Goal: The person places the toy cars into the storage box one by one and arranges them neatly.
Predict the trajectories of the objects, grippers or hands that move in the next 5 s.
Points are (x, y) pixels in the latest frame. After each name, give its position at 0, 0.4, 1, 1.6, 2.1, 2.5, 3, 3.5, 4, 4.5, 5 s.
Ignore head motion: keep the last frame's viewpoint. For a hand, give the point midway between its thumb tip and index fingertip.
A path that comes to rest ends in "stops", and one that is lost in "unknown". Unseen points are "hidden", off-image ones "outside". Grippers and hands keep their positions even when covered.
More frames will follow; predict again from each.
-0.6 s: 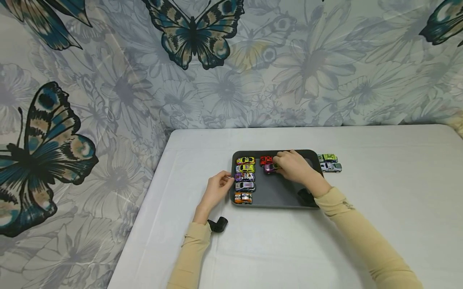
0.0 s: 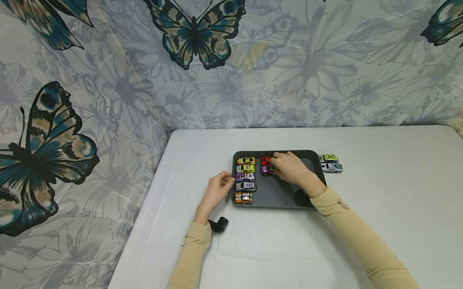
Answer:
right hand: (280, 171) (279, 172) (279, 172) (280, 170) (290, 162) (307, 158) (327, 160) (336, 164) (339, 167) stops

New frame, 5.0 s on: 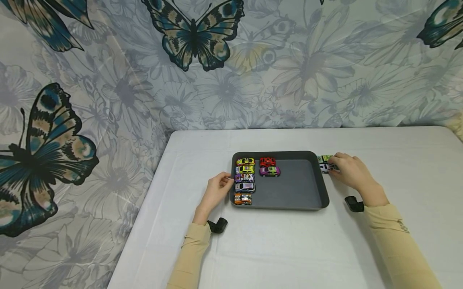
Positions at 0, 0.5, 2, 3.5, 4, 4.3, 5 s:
silver toy car: (329, 168) (328, 167) (329, 160) (287, 167) (279, 173) (274, 176) (269, 179)
right hand: (337, 168) (337, 169) (339, 162) (296, 169) (288, 174) (285, 178) (280, 180)

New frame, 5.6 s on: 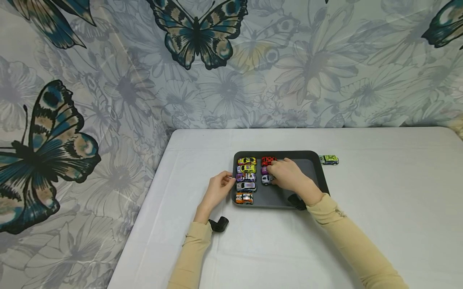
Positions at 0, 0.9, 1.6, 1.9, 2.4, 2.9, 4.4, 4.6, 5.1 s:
right hand: (279, 181) (279, 181) (280, 178) (286, 173) (302, 164) (321, 159) (338, 159) stops

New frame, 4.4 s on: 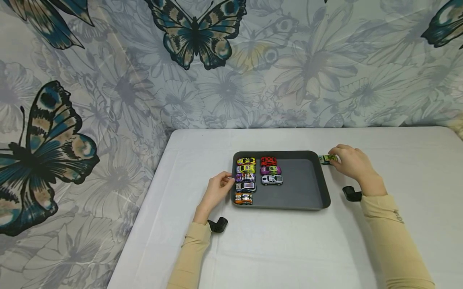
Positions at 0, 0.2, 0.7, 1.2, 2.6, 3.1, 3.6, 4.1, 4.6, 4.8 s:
lime green and gray toy car: (329, 159) (330, 159) (328, 159) (328, 159) (326, 154) (316, 159) (301, 166) (290, 174) (279, 180) (276, 183)
right hand: (338, 159) (337, 159) (336, 159) (336, 160) (336, 156) (326, 161) (312, 169) (299, 176) (291, 183) (288, 186)

